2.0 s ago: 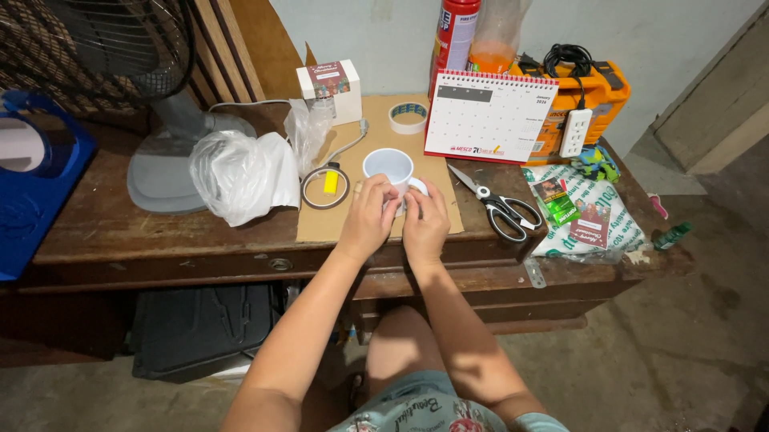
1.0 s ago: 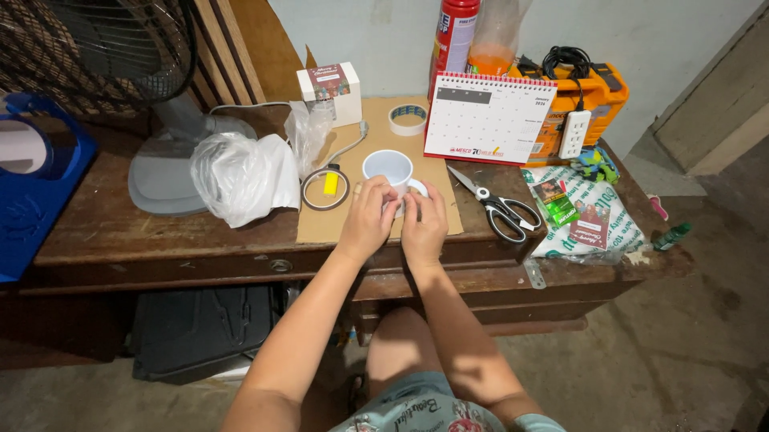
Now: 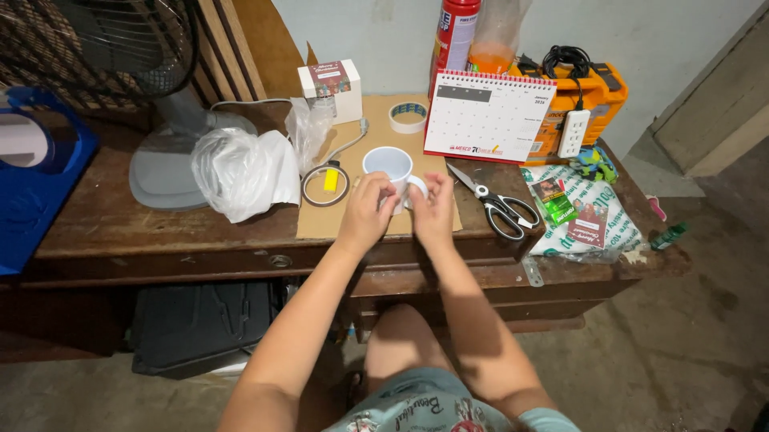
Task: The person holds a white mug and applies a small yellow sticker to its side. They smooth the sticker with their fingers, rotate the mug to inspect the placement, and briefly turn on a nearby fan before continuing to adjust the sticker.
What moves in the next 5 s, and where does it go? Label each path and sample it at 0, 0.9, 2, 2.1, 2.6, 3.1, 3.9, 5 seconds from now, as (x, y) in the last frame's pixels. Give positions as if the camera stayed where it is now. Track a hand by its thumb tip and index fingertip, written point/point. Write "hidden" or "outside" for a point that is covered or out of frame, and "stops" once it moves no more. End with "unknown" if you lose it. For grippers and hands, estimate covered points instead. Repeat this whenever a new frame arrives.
white mug wrapped in paper: (388, 175) (396, 203) (390, 220) (389, 222) (393, 220) (397, 216) (404, 209) (394, 213)
small yellow tape strip: hidden (425, 200) hidden hidden hidden (423, 214) (426, 212) (398, 199)
left hand: (400, 194)/(392, 191) (388, 197)/(390, 165) (363, 196)/(398, 188) (356, 194)/(406, 182) (395, 221)/(401, 194) (417, 238)/(392, 191) (430, 251)/(368, 174) (380, 220)/(396, 199)
right hand: (413, 188)/(429, 175) (442, 179)/(456, 173) (439, 188)/(451, 187) (437, 190)/(449, 189) (439, 191)/(453, 191) (439, 193)/(456, 197) (444, 189)/(459, 195) (404, 201)/(405, 175)

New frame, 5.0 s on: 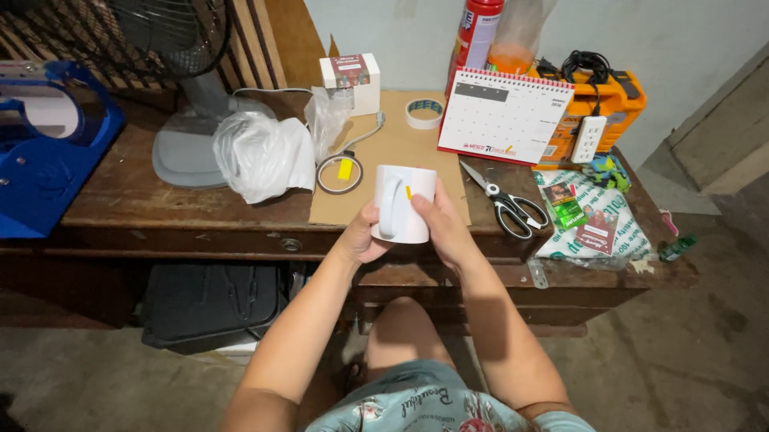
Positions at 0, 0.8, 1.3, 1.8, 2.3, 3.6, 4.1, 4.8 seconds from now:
white mug wrapped in paper: (404, 205) (393, 210) (391, 205) (389, 198) (389, 199) (42, 100) outside outside
small yellow tape strip: (408, 192) (401, 191) (397, 190) (388, 185) (388, 187) (56, 70) (22, 133) outside
left hand: (390, 210)/(407, 191) (383, 215)/(389, 196) (385, 219)/(359, 192) (365, 212)/(355, 182) (363, 217)/(354, 183) outside outside (8, 14)/outside
right hand: (414, 195)/(417, 169) (404, 195)/(393, 188) (402, 186)/(391, 184) (383, 211)/(400, 178) (382, 217)/(405, 173) (38, 68)/(52, 110) outside/(40, 150) outside

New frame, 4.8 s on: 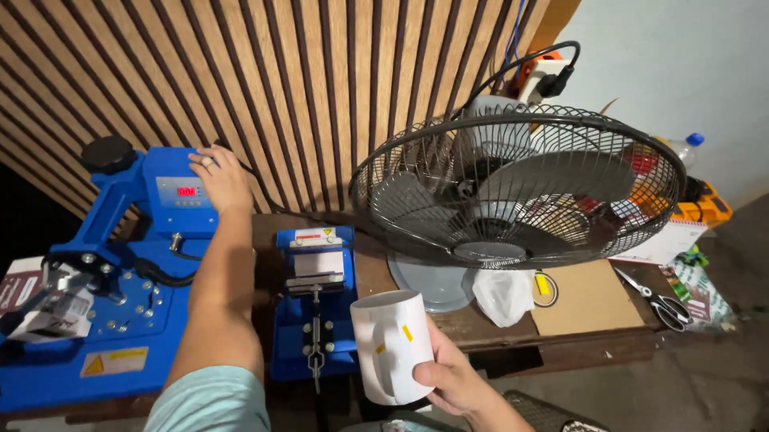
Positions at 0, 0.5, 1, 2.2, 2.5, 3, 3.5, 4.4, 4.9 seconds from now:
white mug wrapped in paper: (393, 347) (411, 327) (440, 302) (716, 318) (726, 318) (720, 317) (729, 332) (728, 346) (707, 340)
small yellow tape strip: (407, 332) (425, 313) (447, 289) (702, 298) (717, 307) (717, 322) (718, 336) (691, 337) hidden
left hand: (230, 163)/(211, 144) (274, 174)/(215, 150) (468, 379)/(412, 272) (678, 319)/(655, 335) (713, 335)/(670, 347) (711, 352)/(665, 339) (693, 365)/(658, 345) (615, 325)/(613, 323) (594, 292)/(603, 322)
right hand: (416, 373)/(392, 310) (424, 356)/(408, 296) (438, 322)/(449, 270) (737, 353)/(705, 270) (736, 346)/(708, 273) (729, 316)/(745, 264) outside/(736, 276) outside/(765, 293) outside/(750, 290)

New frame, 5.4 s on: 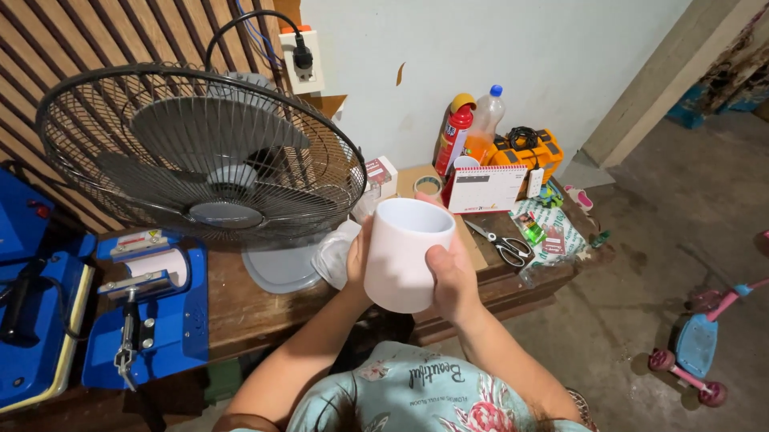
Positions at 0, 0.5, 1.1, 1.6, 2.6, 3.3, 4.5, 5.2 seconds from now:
white mug wrapped in paper: (407, 254) (419, 240) (403, 230) (399, 236) (404, 225) (398, 228) (385, 216) (406, 226)
small yellow tape strip: hidden hidden hidden hidden hidden (426, 227) (406, 214) (427, 225)
left hand: (367, 220)/(401, 218) (408, 272)/(380, 200) (418, 270)/(383, 194) (393, 274)/(394, 208) (421, 249)/(398, 192) (416, 256)/(387, 192) (404, 245)/(385, 192) (425, 249)/(403, 215)
right hand: (434, 252)/(420, 195) (427, 237)/(450, 189) (437, 217)/(435, 183) (430, 221)/(446, 181) (432, 222)/(459, 196) (429, 235)/(452, 197) (405, 224)/(408, 217) (428, 235)/(431, 225)

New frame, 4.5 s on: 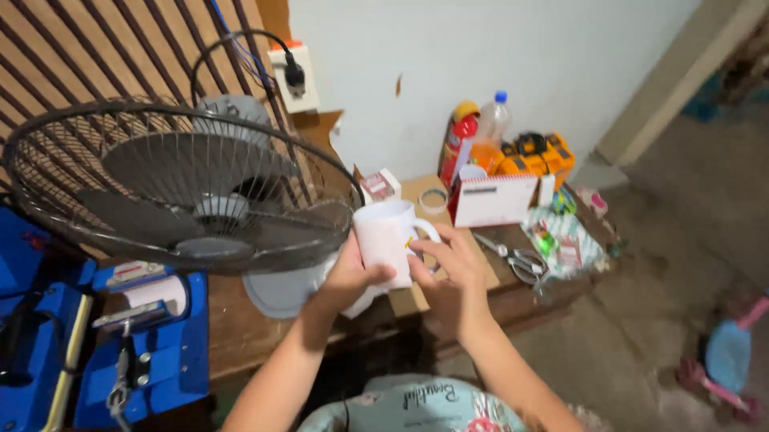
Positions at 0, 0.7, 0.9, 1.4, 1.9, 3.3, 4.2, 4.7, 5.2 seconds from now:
white mug wrapped in paper: (387, 244) (411, 249) (409, 270) (443, 314) (465, 326) (429, 264) stops
small yellow tape strip: (408, 242) (433, 247) (429, 271) hidden hidden (453, 256) (460, 269) stops
left hand: (408, 275)/(388, 216) (432, 273)/(408, 237) (435, 291)/(400, 247) (470, 335)/(410, 288) (489, 341)/(433, 295) (445, 288)/(413, 248) stops
right hand: (409, 253)/(411, 246) (434, 258)/(437, 248) (430, 276)/(431, 268) (472, 315)/(474, 315) (495, 326)/(493, 327) (455, 255)/(455, 257) (464, 270)/(461, 267) (467, 263)/(464, 261) (466, 261)/(465, 258)

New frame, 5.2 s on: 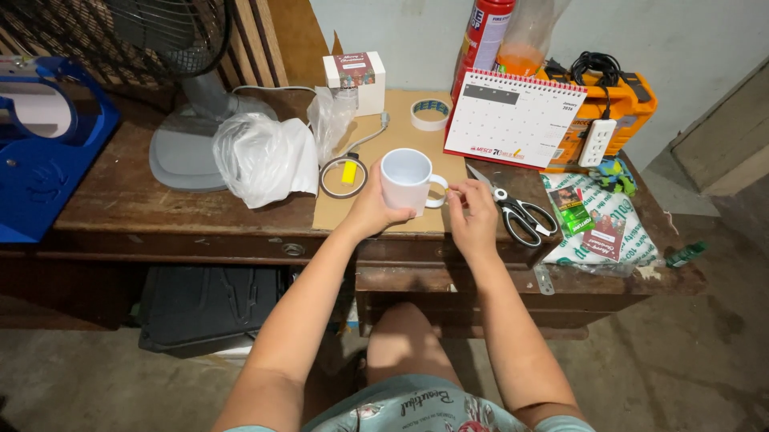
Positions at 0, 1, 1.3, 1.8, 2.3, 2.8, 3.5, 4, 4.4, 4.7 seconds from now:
left hand: (417, 214)/(389, 156) (416, 215)/(390, 156) (416, 214)/(389, 157) (419, 214)/(390, 155) (408, 212)/(389, 156) (394, 210)/(389, 159) (398, 212)/(388, 157) (408, 215)/(388, 160) (415, 216)/(392, 164) (414, 215)/(392, 166)
right hand: (452, 190)/(452, 186) (450, 194)/(451, 188) (436, 216)/(438, 217) (418, 210)/(425, 209) (418, 212)/(423, 213) (418, 211)/(422, 212) (417, 211)/(421, 213) (418, 210)/(423, 212) (419, 208)/(425, 210) (419, 206)/(453, 203)

